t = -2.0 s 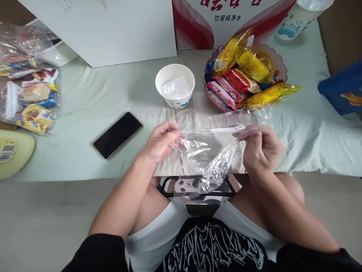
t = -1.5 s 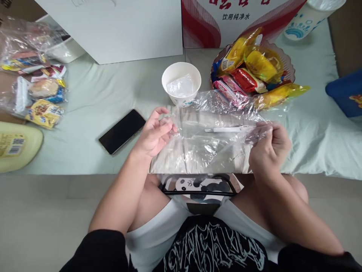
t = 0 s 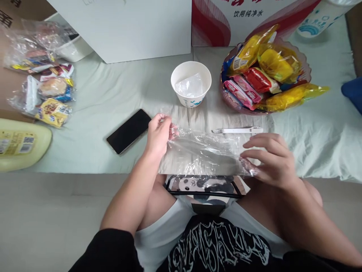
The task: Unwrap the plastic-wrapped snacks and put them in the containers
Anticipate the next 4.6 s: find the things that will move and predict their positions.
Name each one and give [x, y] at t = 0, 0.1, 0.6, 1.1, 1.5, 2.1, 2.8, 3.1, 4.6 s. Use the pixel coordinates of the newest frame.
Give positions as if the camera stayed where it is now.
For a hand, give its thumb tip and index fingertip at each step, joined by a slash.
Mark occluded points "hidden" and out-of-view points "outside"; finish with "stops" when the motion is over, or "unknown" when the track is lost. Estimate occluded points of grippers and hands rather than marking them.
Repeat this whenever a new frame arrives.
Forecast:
clear plastic wrap sheet: [208, 153] [216, 160] [207, 156] [193, 180] [211, 145] [212, 139] [222, 150] [223, 147] [219, 133]
left hand: [172, 118]/[169, 119] [173, 119]/[170, 119] [181, 116]/[172, 119] [170, 120]/[164, 124] [160, 117]/[168, 110] [183, 129]/[181, 123] [185, 129]/[183, 131] [176, 128]/[181, 125] [214, 139]/[208, 131]
right hand: [242, 158]/[242, 159] [249, 166]/[250, 170] [241, 185]/[226, 173] [233, 150]/[232, 151] [246, 136]/[248, 139] [247, 137]/[252, 134] [264, 136]/[265, 136] [271, 135]/[276, 141] [224, 140]/[228, 140]

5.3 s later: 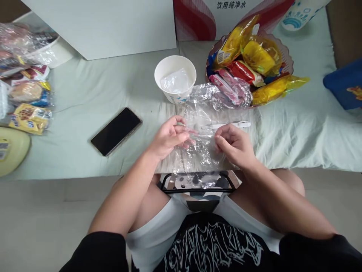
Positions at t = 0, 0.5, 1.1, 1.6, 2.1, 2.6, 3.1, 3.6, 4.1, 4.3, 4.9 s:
clear plastic wrap sheet: [204, 132] [203, 133] [204, 140] [200, 147] [201, 133] [202, 139] [203, 135] [192, 135] [203, 149] [205, 156] [192, 135]
left hand: [195, 138]/[188, 131] [187, 137]/[186, 136] [185, 128]/[188, 140] [177, 119]/[181, 128] [186, 136]/[185, 115] [188, 131]/[188, 128] [187, 136]/[182, 120] [197, 137]/[195, 137] unknown
right hand: [213, 137]/[217, 139] [222, 133]/[218, 137] [234, 126]/[218, 147] [232, 128]/[216, 134] [213, 137]/[224, 115] [217, 134]/[217, 133] [216, 137]/[222, 129] [205, 157]/[201, 158] [204, 146]/[205, 147] [214, 145]/[210, 151] [219, 137]/[222, 130]

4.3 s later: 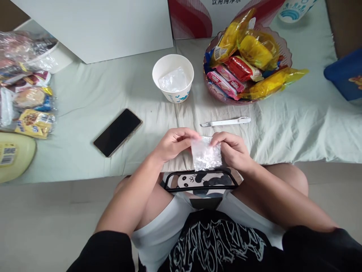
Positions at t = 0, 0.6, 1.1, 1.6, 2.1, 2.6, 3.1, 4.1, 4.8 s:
clear plastic wrap sheet: [206, 153] [192, 133] hidden hidden hidden [258, 56] [281, 48] hidden hidden
white paper cup with folded plastic: [173, 78] [173, 78] [173, 78] [182, 73] [198, 65] [267, 51] [292, 39] outside [196, 34]
pink glass bowl of snacks: [247, 64] [247, 64] [247, 64] [247, 64] [260, 60] [318, 31] outside outside hidden
left hand: [199, 141]/[199, 143] [190, 134]/[181, 133] [170, 86]/[174, 86] [187, 77]/[183, 84] [197, 84]/[197, 88] [247, 73]/[248, 79] [266, 66]/[268, 71] [292, 28]/[312, 7] [153, 135]/[158, 132]
right hand: [214, 141]/[210, 148] [219, 134]/[222, 127] [223, 129]/[222, 123] [241, 115]/[236, 106] [246, 98]/[245, 100] [290, 72]/[288, 73] [298, 34]/[306, 36] [342, 1]/outside [126, 82]/[121, 81]

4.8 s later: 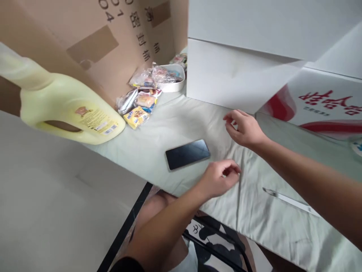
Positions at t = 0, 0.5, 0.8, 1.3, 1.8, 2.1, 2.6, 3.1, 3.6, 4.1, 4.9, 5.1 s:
white square container of snacks: [170, 78] [171, 78] [177, 81] [171, 84] [166, 75] [163, 79] [168, 95] [172, 98] [223, 113] [257, 125] stops
plastic-wrapped brown and yellow snacks: [144, 78] [144, 78] [144, 78] [144, 78] [144, 78] [144, 78] [144, 78] [144, 78] [144, 78] [144, 78] [149, 88] [149, 89]
left hand: [237, 177]/[240, 176] [233, 173]/[226, 175] [236, 172]/[227, 172] [236, 176]/[222, 173] [237, 171]/[226, 172] [240, 176]/[234, 181] [242, 177]/[239, 181] [239, 184]/[240, 185] [239, 174]/[244, 175] [198, 130]/[195, 132] [181, 133]/[177, 140] [182, 133]/[179, 138]
right hand: [227, 125]/[222, 122] [173, 94]/[167, 87] [169, 94]/[168, 92] [173, 92]/[168, 85] [169, 84]/[167, 76] [171, 93]/[164, 71] [174, 107]/[174, 105] [175, 111]/[177, 109] [227, 126]/[228, 126] [228, 129]/[225, 125] [140, 107]/[139, 93] [146, 102]/[145, 96]

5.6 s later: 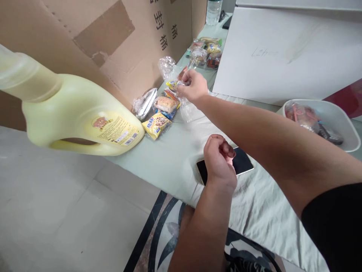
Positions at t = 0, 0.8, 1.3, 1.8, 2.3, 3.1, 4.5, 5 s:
plastic-wrapped brown and yellow snacks: [179, 83] [235, 150] [298, 170] [337, 209] [329, 196] [317, 189] [255, 140] [240, 136]
left hand: [223, 140]/[220, 146] [259, 132]/[259, 120] outside/[329, 168] outside outside/[351, 178] outside/[361, 197] [315, 160]/[251, 123] [276, 146]/[228, 124]
right hand: [178, 88]/[181, 83] [289, 184]/[276, 162] outside/[349, 231] outside outside outside [360, 211]/[349, 198] outside

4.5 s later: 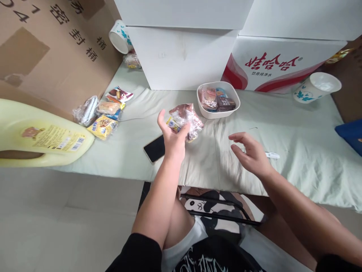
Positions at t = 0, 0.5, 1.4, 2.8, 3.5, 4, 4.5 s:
white utility knife: [267, 154] [256, 153] [225, 150] hidden [252, 145] [264, 151] [280, 160]
plastic-wrapped brown and yellow snacks: [184, 122] [172, 122] [207, 126] [182, 131] [221, 129] [240, 142] [232, 140]
empty white paper cup: [120, 37] [120, 37] [120, 37] [211, 114] [270, 109] stops
left hand: [192, 122]/[165, 110] [176, 121]/[154, 115] [216, 130]/[195, 113] [169, 118]/[172, 112] [230, 130]/[210, 116] [236, 139]/[229, 135] unknown
right hand: [233, 146]/[229, 141] [269, 160]/[264, 153] [236, 165]/[230, 164] [223, 132]/[222, 132] [251, 146]/[250, 141] [265, 144]/[257, 140] [246, 155]/[239, 141]

